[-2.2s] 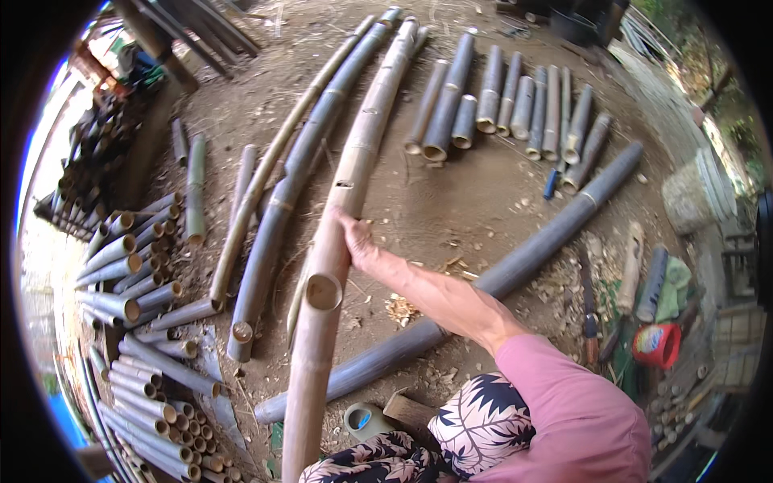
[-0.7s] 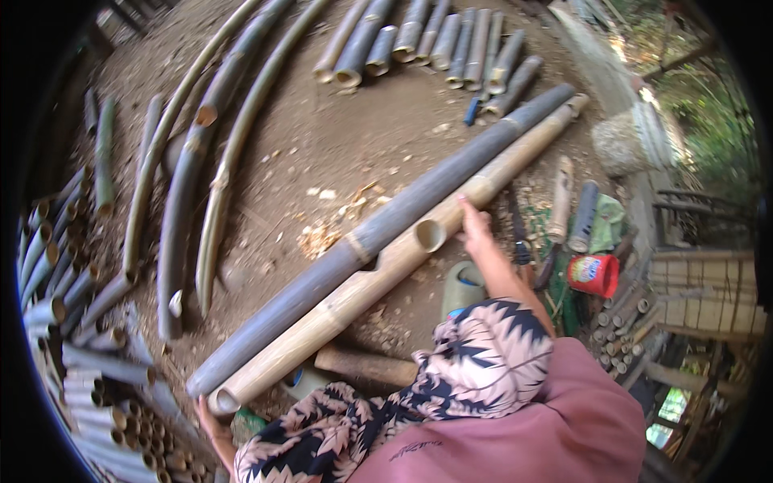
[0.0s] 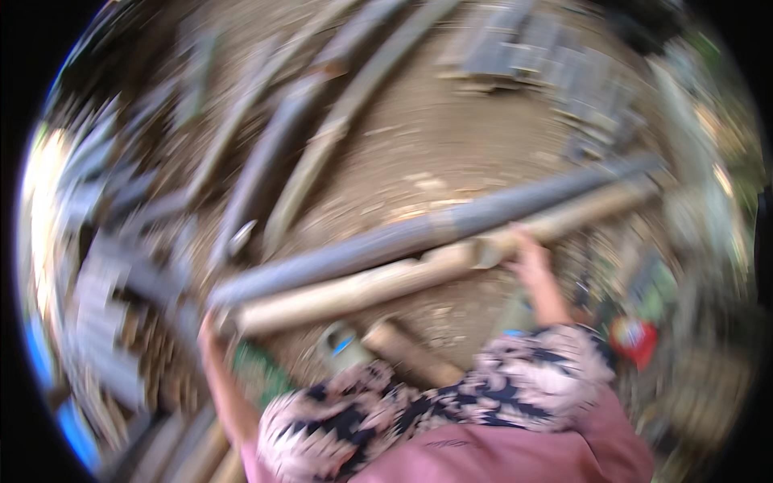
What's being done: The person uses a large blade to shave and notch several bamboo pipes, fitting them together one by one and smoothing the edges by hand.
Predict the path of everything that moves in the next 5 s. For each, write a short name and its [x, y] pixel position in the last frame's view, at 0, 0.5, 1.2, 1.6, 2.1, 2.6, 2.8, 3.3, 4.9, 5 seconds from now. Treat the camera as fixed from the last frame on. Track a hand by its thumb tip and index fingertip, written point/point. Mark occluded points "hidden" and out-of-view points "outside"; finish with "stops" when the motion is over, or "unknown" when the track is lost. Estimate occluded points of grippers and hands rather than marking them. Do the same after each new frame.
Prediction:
long tan bamboo pole with holes: [473, 255] [456, 266] [450, 254] [472, 262] [343, 310] [313, 321] [314, 322] [313, 322] stops
large curved knife: hidden hidden [615, 311] [620, 258] [606, 125] [199, 225] [194, 254] [191, 300] [201, 305] [202, 305]
left hand: [220, 303]/[232, 300] [231, 310]/[234, 303] [214, 304]/[212, 299] [235, 311]/[228, 297] [246, 310]/[239, 297] [241, 309]/[238, 296] [240, 309]/[237, 297] [228, 300]/[236, 290] stops
right hand: [526, 232]/[523, 230] [547, 223]/[546, 229] [590, 302]/[600, 302] [613, 297]/[623, 298] [600, 95]/[600, 91] [232, 195]/[236, 169] [236, 223]/[232, 206] [223, 262]/[220, 265] [230, 275]/[232, 269] [230, 275]/[232, 268]

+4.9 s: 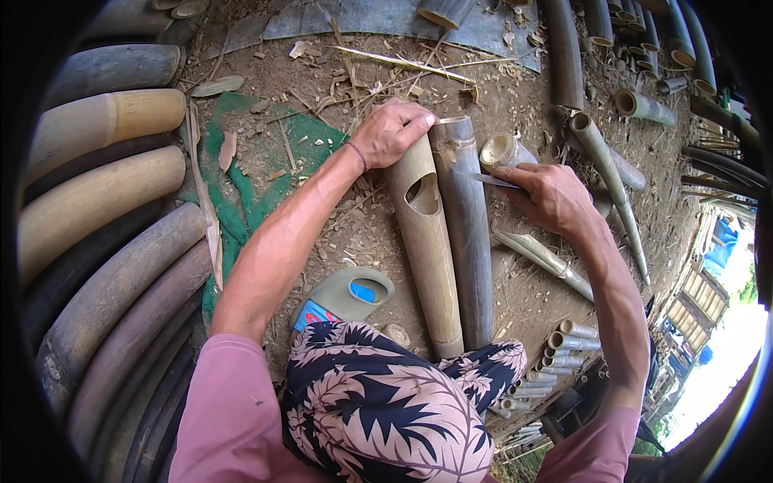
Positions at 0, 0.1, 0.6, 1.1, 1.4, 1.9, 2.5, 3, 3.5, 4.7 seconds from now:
long tan bamboo pole with holes: [443, 324] [443, 324] [447, 329] [446, 330] [445, 338] [441, 361] stops
long dark gray bamboo pole: [477, 314] [477, 314] [477, 314] [477, 314] [477, 314] [477, 314] [477, 314] [477, 314] [477, 314] [452, 332]
large curved knife: [507, 184] [507, 184] [514, 200] [496, 200] [522, 220] [534, 386] [463, 384] [422, 396] [420, 383] [444, 375]
left hand: [433, 120]/[431, 122] [432, 120]/[431, 123] [430, 120]/[431, 120] [430, 118]/[430, 119] [428, 121]/[429, 123] [380, 78]/[390, 73] [371, 42]/[377, 25] [400, 24]/[396, 23] [428, 56]/[451, 27] [421, 353]/[475, 340]
right hand: [502, 190]/[499, 176] [502, 189]/[501, 178] [514, 213]/[506, 184] [492, 207]/[487, 188] [530, 236]/[530, 226] [541, 374]/[547, 373] [462, 377]/[466, 384] [447, 394]/[436, 399] [448, 384]/[434, 383] [443, 374]/[440, 373]

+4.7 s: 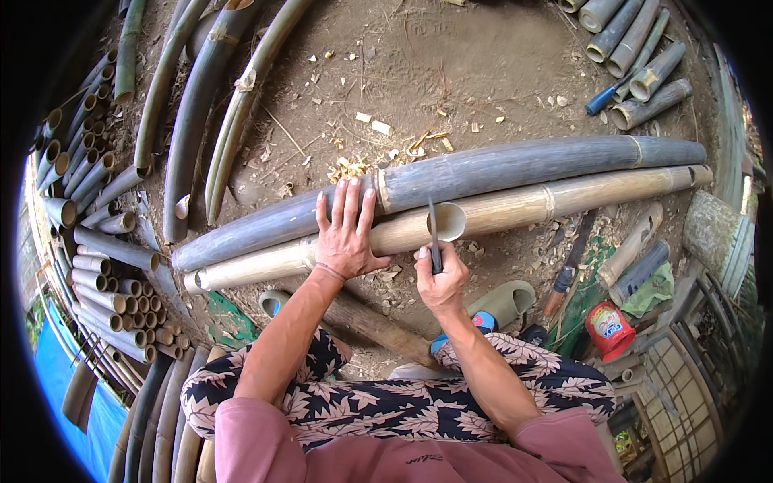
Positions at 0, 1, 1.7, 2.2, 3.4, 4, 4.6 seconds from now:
long dark gray bamboo pole: [411, 185] hidden hidden [415, 183] [414, 183] [415, 185] [428, 172]
large curved knife: [435, 242] [432, 240] [431, 241] [433, 239] [477, 231] [464, 229] [685, 448]
right hand: [421, 248]/[427, 247] [420, 248]/[426, 249] [423, 245]/[424, 248] [425, 243]/[425, 248] [461, 229]/[458, 224] [452, 225]/[452, 224] [702, 428]/[701, 420]

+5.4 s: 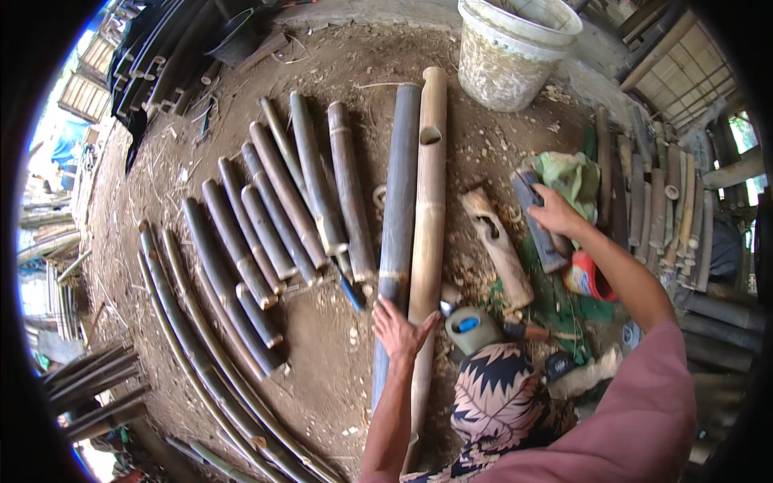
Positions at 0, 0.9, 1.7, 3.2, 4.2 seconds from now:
long tan bamboo pole with holes: [423, 332] [435, 188] [435, 182] [435, 192] [403, 444]
long dark gray bamboo pole: [389, 326] [404, 203] [405, 196] [403, 215] [384, 437]
large curved knife: [540, 205] [451, 134] [447, 138] [482, 136] hidden
left hand: [438, 315]/[379, 297] [453, 201]/[395, 185] [454, 204]/[396, 188] [453, 202]/[396, 186] outside
right hand: [533, 207]/[532, 196] [453, 144]/[457, 141] [452, 147]/[458, 148] [485, 160]/[491, 136] [412, 246]/[417, 236]

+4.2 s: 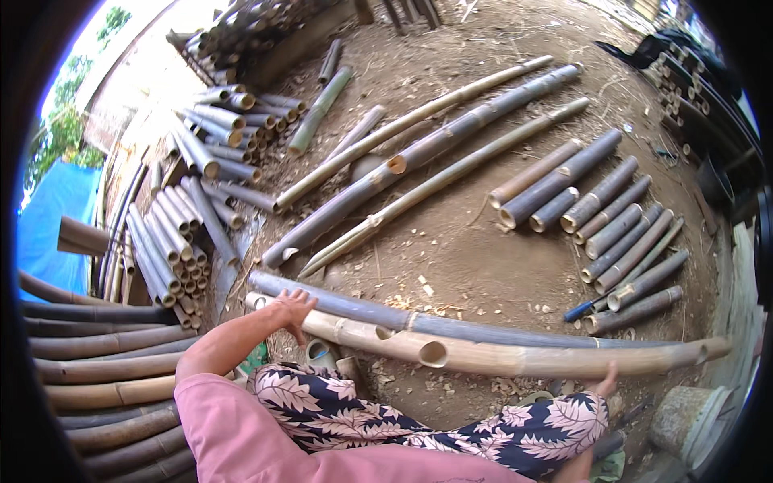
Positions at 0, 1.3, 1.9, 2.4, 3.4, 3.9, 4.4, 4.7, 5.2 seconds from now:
long tan bamboo pole with holes: [429, 351] [369, 191] [387, 156] [387, 156] [389, 149] [405, 138] [462, 98] [602, 131] [602, 131]
long dark gray bamboo pole: [423, 324] [423, 324] [423, 324] [431, 329] [449, 330] [449, 330] [449, 330] [449, 330] [486, 339]
short notched tan bamboo piece: [591, 423] [591, 423] [591, 423] [591, 423] [591, 423] [572, 443] [576, 440] [570, 449] [581, 406]
long dark bamboo pole with holes: [396, 164] [396, 164] [396, 164] [396, 164] [396, 164] [400, 164] [461, 124] [607, 155] [607, 155]
left hand: [306, 349]/[317, 298] [260, 309]/[253, 284] [339, 236]/[345, 213] [459, 349]/[467, 321] [247, 246]/[255, 259] [264, 229]/[278, 250] [321, 179]/[324, 188] [430, 308]/[441, 273] [398, 346]/[416, 311]
right hand: [616, 360]/[607, 359] [457, 164]/[470, 154] outside [566, 427]/[582, 438] [564, 415]/[590, 418] [545, 452]/[569, 459] [533, 455]/[556, 463] [534, 466]/[561, 473] [561, 425]/[589, 418]

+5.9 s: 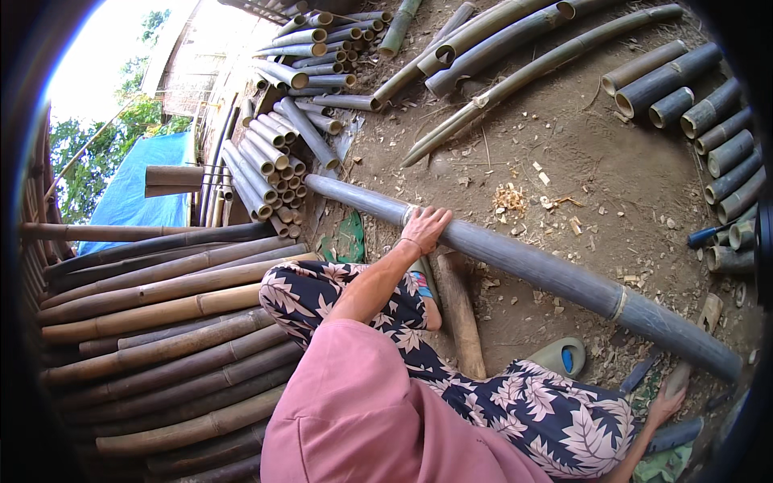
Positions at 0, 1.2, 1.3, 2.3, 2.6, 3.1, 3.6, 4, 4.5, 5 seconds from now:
long dark gray bamboo pole: [483, 244] [674, 328] [674, 326] [680, 334] [680, 334] [683, 331] [684, 330] [689, 336] stops
hand saw: [640, 372] [619, 462] [618, 476] [618, 448] [616, 421] [620, 461] [708, 398] [716, 378] stops
left hand: [433, 239]/[450, 213] [629, 331]/[654, 288] [629, 329]/[651, 287] [699, 293]/[721, 301] [705, 311]/[714, 295] [665, 328]/[653, 328] [673, 320]/[654, 317] [674, 329]/[657, 325] stops
right hand: [668, 383]/[687, 384] [560, 480]/outside outside [565, 442]/[570, 457] [580, 407]/[584, 426] [578, 447]/[578, 458] [682, 412]/[674, 422] [689, 399]/[684, 410] stops

